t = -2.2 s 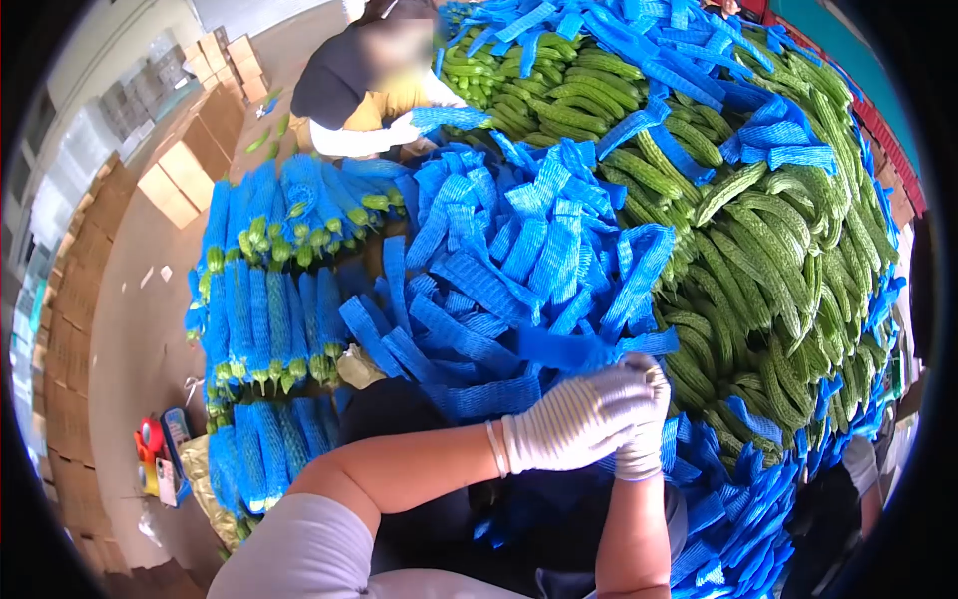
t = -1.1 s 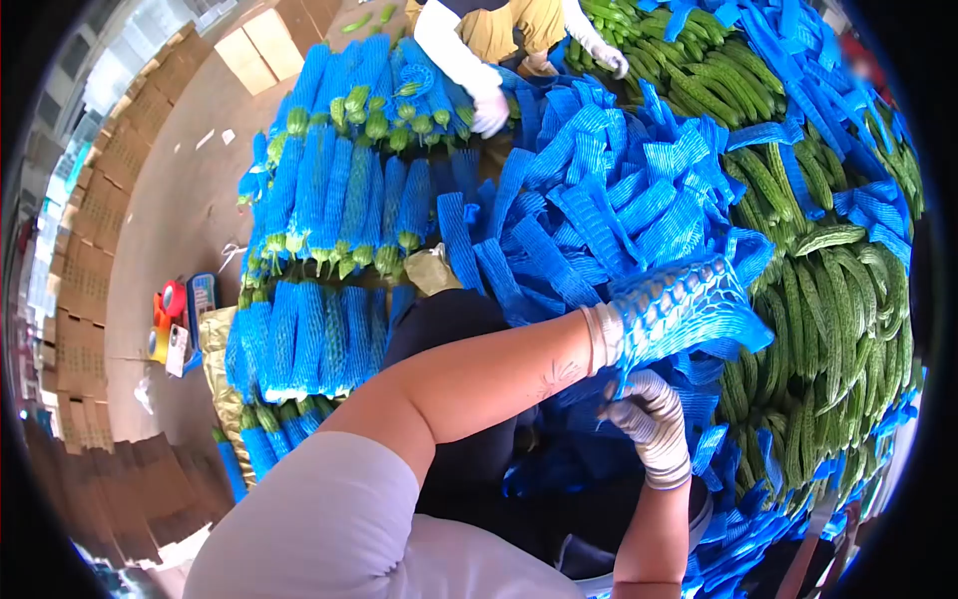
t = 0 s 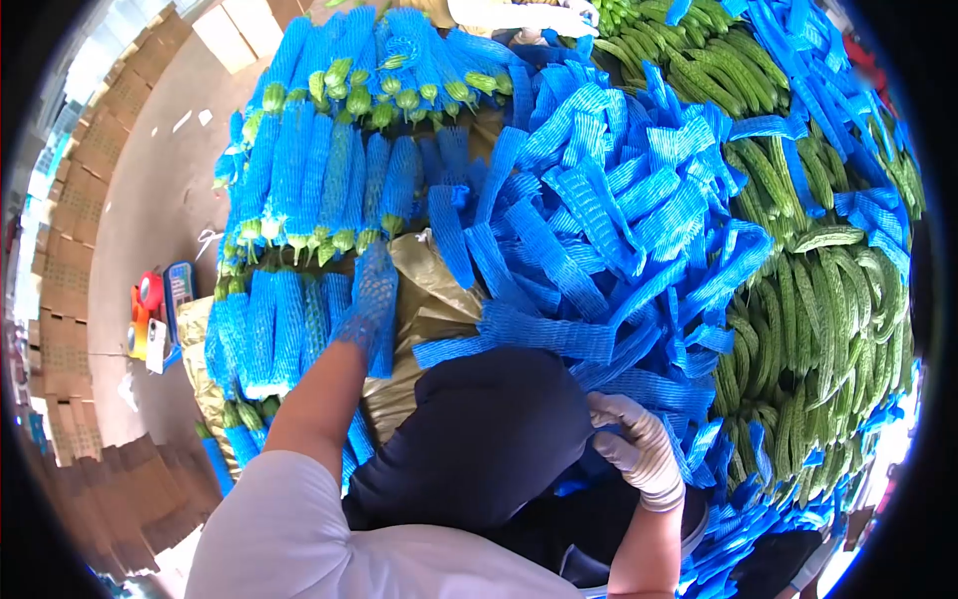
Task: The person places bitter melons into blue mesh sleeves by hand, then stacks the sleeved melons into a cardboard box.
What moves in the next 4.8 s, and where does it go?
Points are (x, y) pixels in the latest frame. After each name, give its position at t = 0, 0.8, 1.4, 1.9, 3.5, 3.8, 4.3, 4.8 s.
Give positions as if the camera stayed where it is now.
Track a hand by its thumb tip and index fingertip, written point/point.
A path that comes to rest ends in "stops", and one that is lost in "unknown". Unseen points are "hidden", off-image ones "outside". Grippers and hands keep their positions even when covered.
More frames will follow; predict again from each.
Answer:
blue mesh sleeve: (368, 297) (373, 299) (375, 301) (366, 320) (739, 359) (695, 359) (660, 355) (661, 369)
green bitter melon: hidden hidden hidden hidden (792, 358) (817, 360) (772, 367) (730, 325)
left hand: (384, 260)/(381, 242) (389, 256)/(395, 260) (401, 296)/(396, 273) (385, 293)/(381, 288) (770, 366)/(785, 294) (739, 390)/(768, 304) (710, 397)/(750, 343) (704, 319)/(734, 334)
right hand: (593, 445)/(591, 405) (557, 408)/(550, 380) (558, 411)/(553, 385) (563, 428)/(555, 407) (766, 375)/(769, 368) (821, 408)/(844, 385) (789, 379)/(820, 346) (739, 359)/(730, 361)

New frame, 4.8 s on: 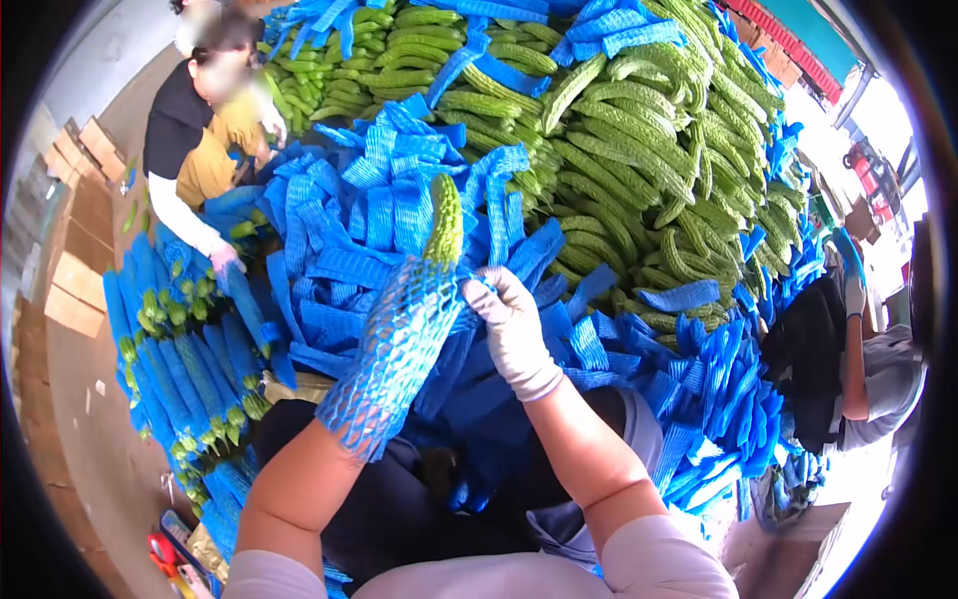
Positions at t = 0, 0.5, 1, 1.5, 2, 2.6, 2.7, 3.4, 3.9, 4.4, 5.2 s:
blue mesh sleeve: (395, 356) (510, 304) (438, 371) (312, 489) (299, 576) (352, 540) (353, 544) hidden hidden hidden hidden
green bitter melon: (430, 277) (517, 320) (422, 358) (303, 482) (294, 573) (347, 537) (348, 540) hidden hidden hidden hidden
blue mesh sleeve: hidden hidden hidden hidden hidden hidden hidden (390, 392) (448, 302) (449, 317) (438, 316)
left hand: (404, 294)/(437, 281) (455, 377)/(466, 331) (396, 337)/(376, 281) (256, 500)/(244, 418) (294, 570)/(275, 553) (369, 549)/(350, 549) (371, 554)/(352, 551) (223, 400)/(220, 364) (443, 321)/(444, 320) (444, 327)/(439, 309) (430, 326)/(427, 314)
right hand: (465, 290)/(467, 296) (560, 255)/(560, 255) (436, 399)/(441, 311) (380, 525)/(349, 420) (412, 430)/(393, 369) (419, 390)/(417, 359) (440, 375)/(436, 347) (410, 385)/(411, 358) (439, 364)/(474, 260) (449, 329)/(446, 273) (453, 315)/(446, 272)

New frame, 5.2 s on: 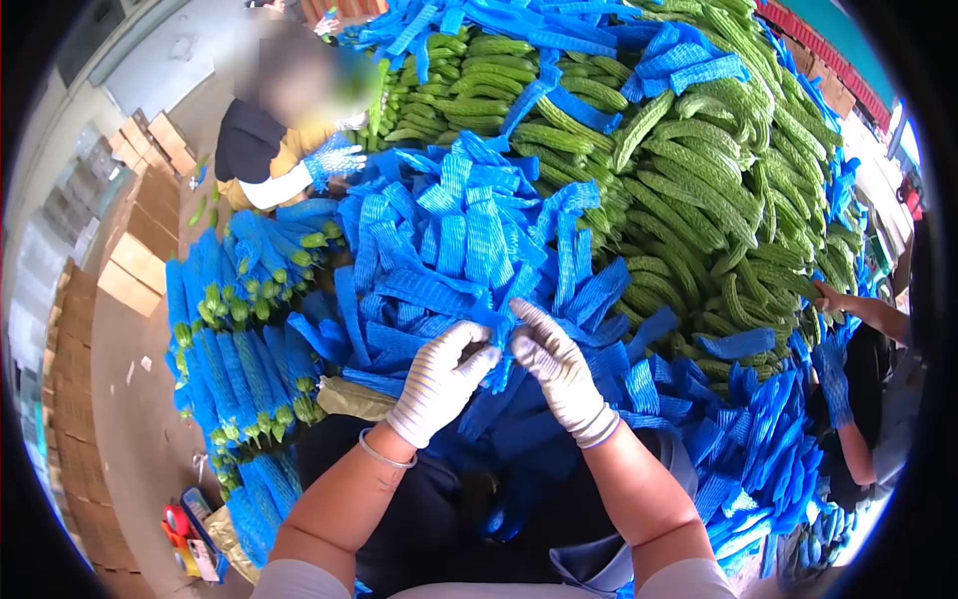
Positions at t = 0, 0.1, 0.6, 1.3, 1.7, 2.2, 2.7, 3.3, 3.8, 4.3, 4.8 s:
blue mesh sleeve: (503, 347) (511, 349) (461, 359) (520, 332) (502, 313) (472, 309) (469, 371) (479, 364) (440, 408) (435, 377) (520, 341)
green bitter melon: hidden hidden hidden hidden hidden hidden (643, 320) (667, 290) (539, 387) (483, 301) (519, 342)
left hand: (493, 356)/(492, 345) (500, 365)/(499, 350) (557, 438)/(581, 416) (508, 365)/(514, 347) (490, 330)/(498, 298) (486, 262)/(511, 247) (496, 323)/(519, 329) (528, 313)/(539, 292) (511, 369)/(540, 358) (475, 292)/(494, 293) (491, 391)/(497, 366)
right hand: (518, 349)/(515, 306) (499, 369)/(504, 317) (510, 372)/(504, 351) (493, 373)/(489, 363) (476, 393)/(470, 381) (502, 392)/(498, 379) (636, 326)/(636, 313) (706, 260)/(684, 244) (565, 403)/(536, 369) (494, 339)/(497, 334) (569, 278)/(568, 286)

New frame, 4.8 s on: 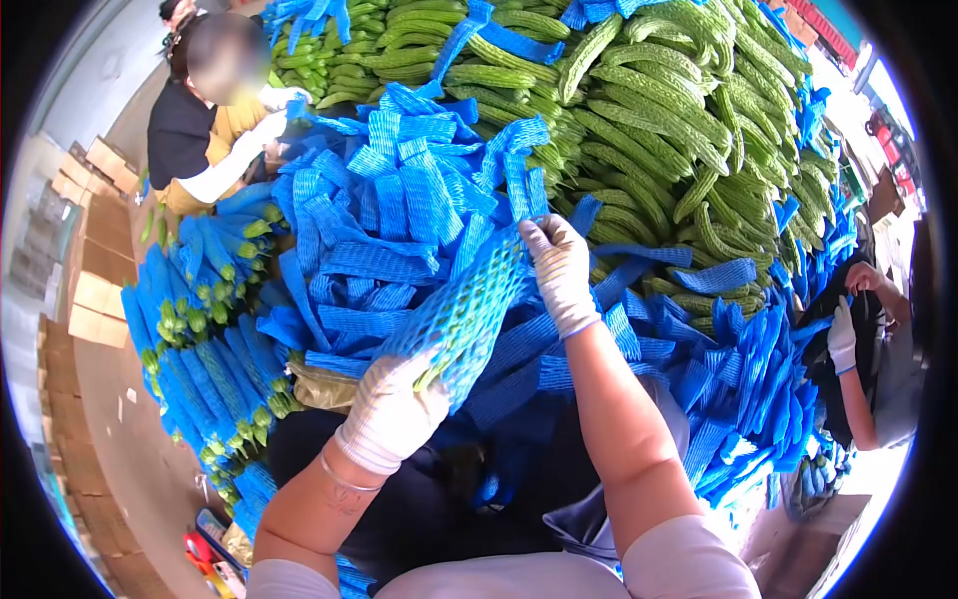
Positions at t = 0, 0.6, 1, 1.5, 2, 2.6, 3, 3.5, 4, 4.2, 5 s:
blue mesh sleeve: (469, 311) (436, 344) (422, 327) (235, 350) (248, 354) (240, 357) stops
green bitter melon: (464, 317) (430, 335) (423, 336) (239, 358) (250, 359) (242, 362) stops
blue mesh sleeve: hidden hidden hidden (331, 329) (348, 315) (432, 287) (517, 269) (477, 248) (413, 281) (439, 295) (409, 332)
left hand: (443, 375)/(447, 345) (376, 319)/(353, 274) (382, 316)/(377, 282) (228, 336)/(232, 328) (265, 363)/(251, 342) (472, 334)/(457, 310) (488, 280)/(486, 278) (518, 318)/(528, 287) (452, 294)/(457, 267) (459, 308)/(467, 291) (409, 279)/(431, 270)
right hand: (520, 227)/(521, 236) (450, 322)/(433, 290) (443, 299)/(437, 273) (460, 286)/(450, 277) (418, 347)/(412, 324) (481, 294)/(463, 277) (505, 274)/(495, 248) (492, 275)/(497, 259) (456, 311)/(458, 302) (423, 394)/(419, 377) (591, 264)/(598, 257)

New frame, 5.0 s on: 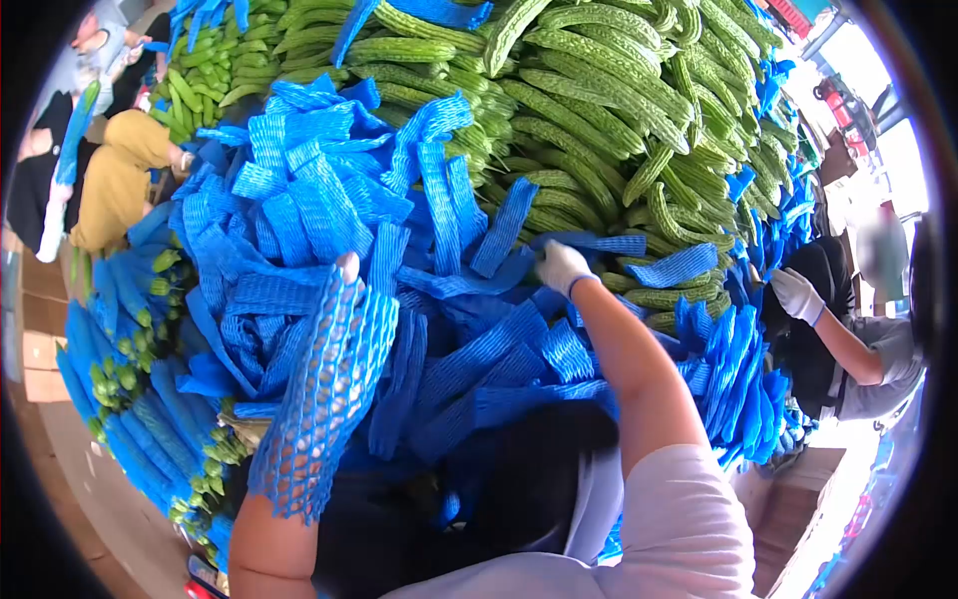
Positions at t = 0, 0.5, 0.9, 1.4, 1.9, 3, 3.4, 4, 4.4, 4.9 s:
blue mesh sleeve: (326, 392) (329, 402) (306, 455) (275, 523) (300, 448) (393, 496) (399, 458) (410, 436) (396, 493) (137, 424)
green bitter melon: (545, 258) (584, 193) (619, 241) (374, 431) (345, 312) (409, 418) (400, 417) (396, 412) (404, 487) (146, 432)
blue mesh sleeve: (472, 280) (537, 227) (741, 277) (498, 473) hidden hidden hidden hidden hidden hidden
left hand: (320, 315)/(341, 306) (362, 327)/(369, 290) (387, 384)/(401, 334) (409, 468)/(401, 377) (359, 354)/(363, 317) (420, 494)/(439, 457) (390, 511)/(374, 462) (305, 510)/(327, 462) (295, 493)/(309, 469) (145, 448)/(119, 413)
right hand: (531, 264)/(539, 253) (576, 237)/(587, 220) (606, 226)/(597, 200) (445, 363)/(446, 288) (357, 378)/(374, 355) (439, 339)/(451, 305) (507, 284)/(491, 253) (544, 247)/(529, 251) (449, 356)/(429, 320) (403, 401)/(410, 316)

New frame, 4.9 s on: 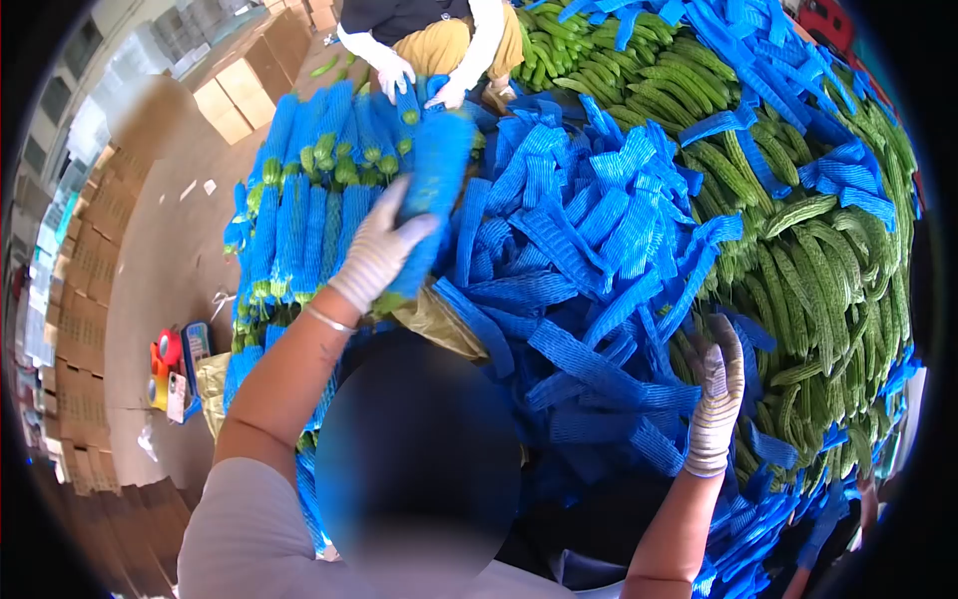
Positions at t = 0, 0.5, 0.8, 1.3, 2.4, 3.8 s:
blue mesh sleeve: (427, 202) (313, 246) (334, 226) (296, 228) stops
green bitter melon: (422, 214) (312, 252) (333, 232) (295, 234) stops
blue mesh sleeve: hidden (662, 330) (645, 321) (696, 381) (708, 360) (622, 312)
left hand: (436, 221)/(417, 179) (332, 258)/(317, 230) (359, 230)/(353, 201) (687, 368)/(700, 362) (689, 391)/(701, 369) (676, 285)/(665, 260)
right hand: (716, 347)/(718, 320) (695, 349)/(702, 337) (643, 338)/(654, 340) (692, 406)/(687, 378) (706, 363)/(708, 357) (688, 375)/(700, 367)

